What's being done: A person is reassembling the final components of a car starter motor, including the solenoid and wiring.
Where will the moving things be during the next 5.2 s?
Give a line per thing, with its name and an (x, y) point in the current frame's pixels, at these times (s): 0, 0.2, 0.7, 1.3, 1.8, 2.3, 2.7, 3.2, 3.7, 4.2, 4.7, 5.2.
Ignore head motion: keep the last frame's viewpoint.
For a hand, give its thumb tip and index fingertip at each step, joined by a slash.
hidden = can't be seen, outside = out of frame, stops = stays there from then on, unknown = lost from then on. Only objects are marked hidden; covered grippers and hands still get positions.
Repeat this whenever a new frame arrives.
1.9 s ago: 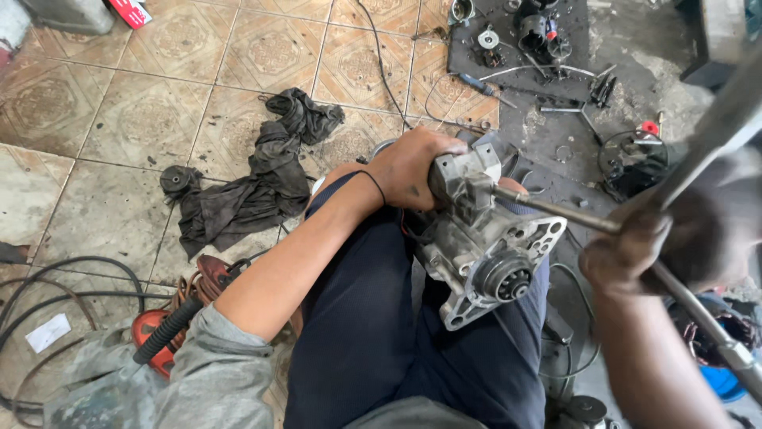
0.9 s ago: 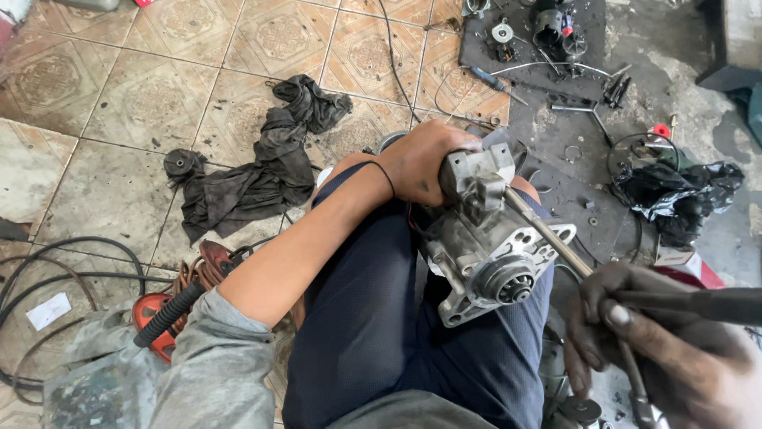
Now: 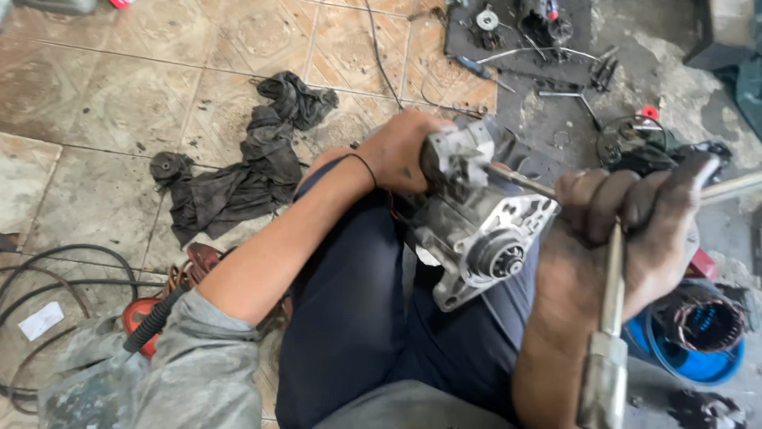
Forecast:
metal starter motor: (474, 212) (475, 214) (477, 217) (477, 227) (478, 229) (474, 237) (472, 231) (473, 230) (471, 227) (468, 234) (474, 228) (471, 228)
Y-shaped socket wrench: (619, 220) (620, 233) (615, 242) (629, 250) (609, 268) (620, 276) (642, 272) (639, 266) (603, 258) (607, 271) (647, 275) (635, 266)
left hand: (440, 179)/(444, 166) (440, 182)/(448, 162) (446, 182)/(442, 168) (442, 184)/(438, 173) (437, 190)/(436, 167) stops
right hand: (693, 190)/(643, 238) (693, 243)/(682, 225) (593, 281)/(587, 205) (577, 266)/(562, 191) (596, 241)/(563, 222) (608, 275)/(573, 242) (622, 282)/(566, 216) (656, 278)/(560, 214) (571, 272)/(547, 224) (562, 252)/(550, 234) (635, 298)/(599, 237) (635, 289)/(550, 220)

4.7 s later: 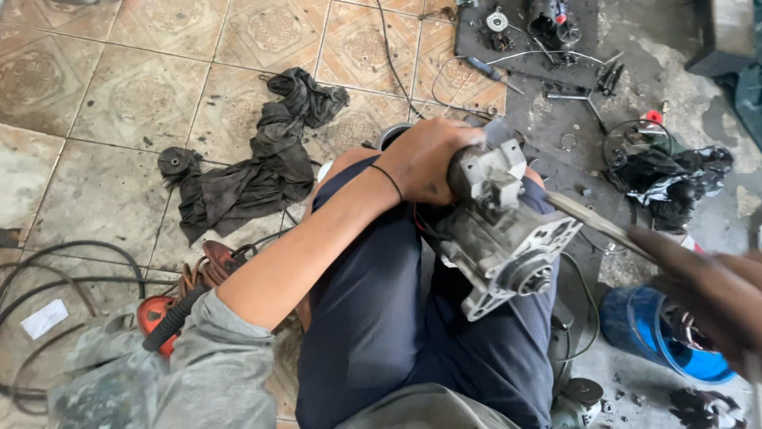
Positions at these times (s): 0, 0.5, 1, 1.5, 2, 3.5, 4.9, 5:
metal starter motor: (500, 226) (497, 226) (501, 230) (504, 231) (499, 236) (500, 224) (424, 154) (415, 148)
Y-shaped socket wrench: (679, 272) (662, 263) (649, 262) (660, 261) (662, 284) (630, 285) (690, 153) (646, 195)
left hand: (455, 189)/(461, 166) (458, 189)/(463, 167) (463, 188)/(467, 169) (463, 185)/(464, 171) (459, 188)/(463, 169) (461, 179)/(460, 168) (393, 111)/(405, 77) (389, 97)/(391, 78)
right hand: (666, 294)/(630, 235) (662, 285)/(578, 218) (645, 267)/(573, 214) (610, 254)/(587, 215) (621, 280)/(606, 249) (602, 253)/(603, 282) (684, 163)/(688, 160) (637, 205)/(642, 208)

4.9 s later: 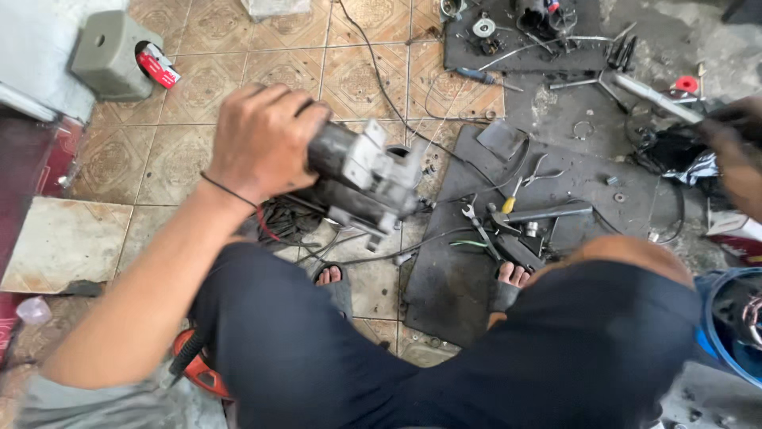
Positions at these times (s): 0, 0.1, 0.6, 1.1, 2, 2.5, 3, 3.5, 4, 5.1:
metal starter motor: (361, 176) (362, 171) (379, 155) (385, 157) (406, 144) (393, 161) (401, 149) (397, 152) (403, 151) (404, 154)
Y-shaped socket wrench: (702, 122) (669, 176) (581, 251) (581, 254) stops
left hand: (325, 144)/(324, 114) (327, 131)/(324, 115) (341, 128)/(346, 127) (362, 144)/(361, 145) (407, 149)/(392, 112) (369, 175)/(379, 132) (403, 146)/(395, 141) (413, 146)/(406, 145) (413, 144)/(406, 145) (416, 140)/(404, 145)
right hand: (693, 134)/(699, 130) (656, 188)/(666, 191) (578, 254)/(582, 246) (404, 166)/(394, 117) (427, 163)/(426, 130) (418, 181)/(421, 139) (434, 157)/(430, 114) (431, 150)/(434, 121) (424, 139)/(435, 122) (430, 135)/(433, 129)

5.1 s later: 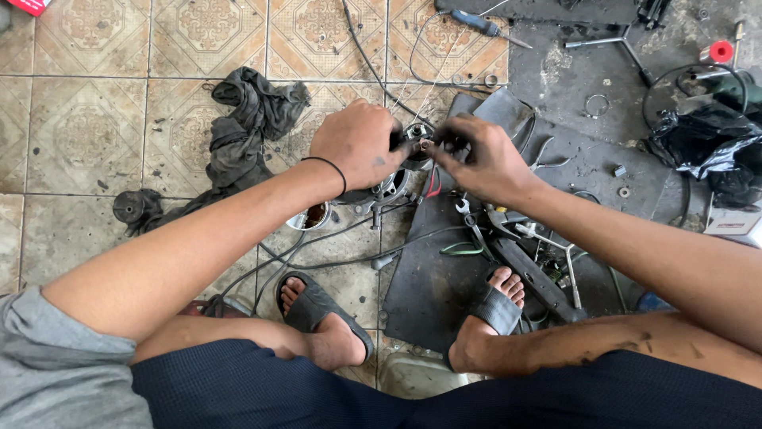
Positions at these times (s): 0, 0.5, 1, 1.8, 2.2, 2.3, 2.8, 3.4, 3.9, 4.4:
metal starter motor: (391, 170) (391, 172) (388, 170) (390, 171) (398, 173) (397, 169) (406, 155) (415, 149) (403, 159) (388, 172)
left hand: (408, 154)/(391, 156) (401, 156)/(386, 161) (404, 159)/(389, 155) (435, 151)/(388, 157) (424, 151)/(378, 168) (422, 148)/(382, 170) (413, 154)/(389, 157) (415, 156)/(400, 154) (412, 165)/(395, 164) (414, 159)/(401, 146)
right hand: (430, 153)/(433, 143) (433, 142)/(435, 146) (430, 149)/(438, 144) (443, 147)/(455, 123) (631, 116)/(641, 96) (609, 141)/(619, 124) (479, 200)/(482, 189) (422, 141)/(422, 139) (450, 133)/(446, 112) (431, 158)/(426, 146)

